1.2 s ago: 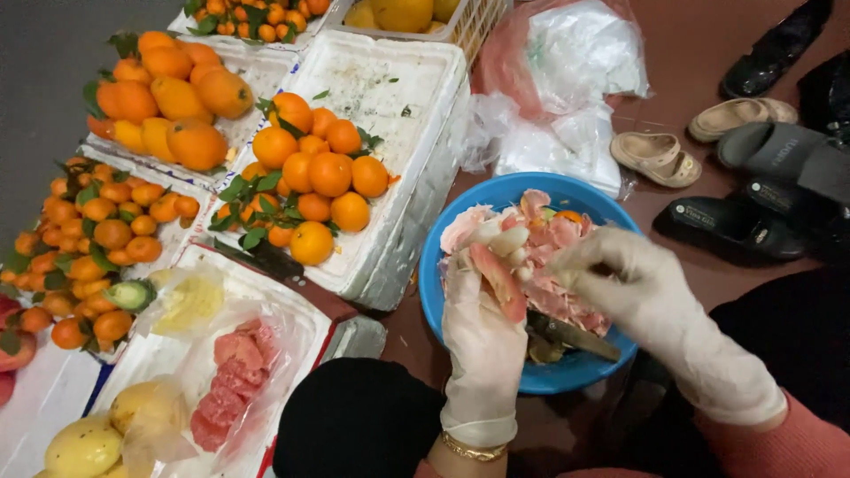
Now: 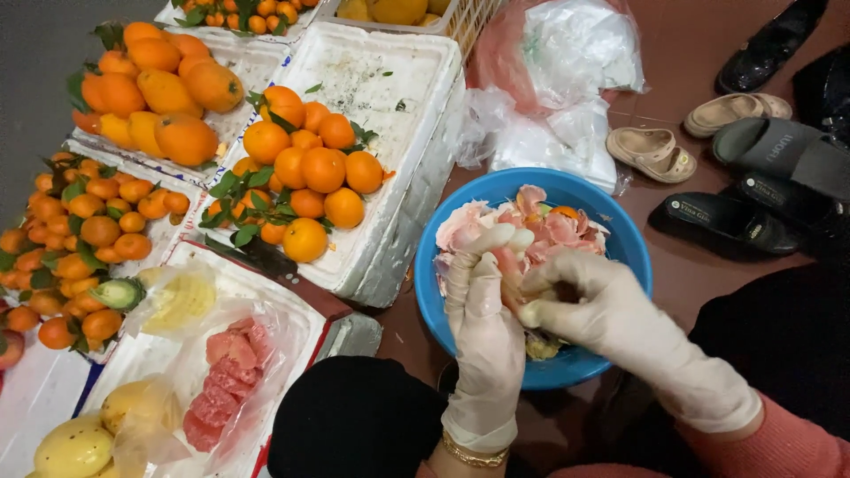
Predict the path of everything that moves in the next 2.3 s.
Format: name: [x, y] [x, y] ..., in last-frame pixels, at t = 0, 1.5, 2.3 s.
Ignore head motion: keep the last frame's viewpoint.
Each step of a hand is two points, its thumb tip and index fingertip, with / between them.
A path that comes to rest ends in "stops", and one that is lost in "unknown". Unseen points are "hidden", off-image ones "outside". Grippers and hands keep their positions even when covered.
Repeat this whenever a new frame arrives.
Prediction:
left hand: [484, 265]/[498, 237] [472, 271]/[491, 239] [489, 245]/[501, 246]
right hand: [531, 314]/[527, 293] [535, 314]/[535, 305] [518, 298]/[513, 241]

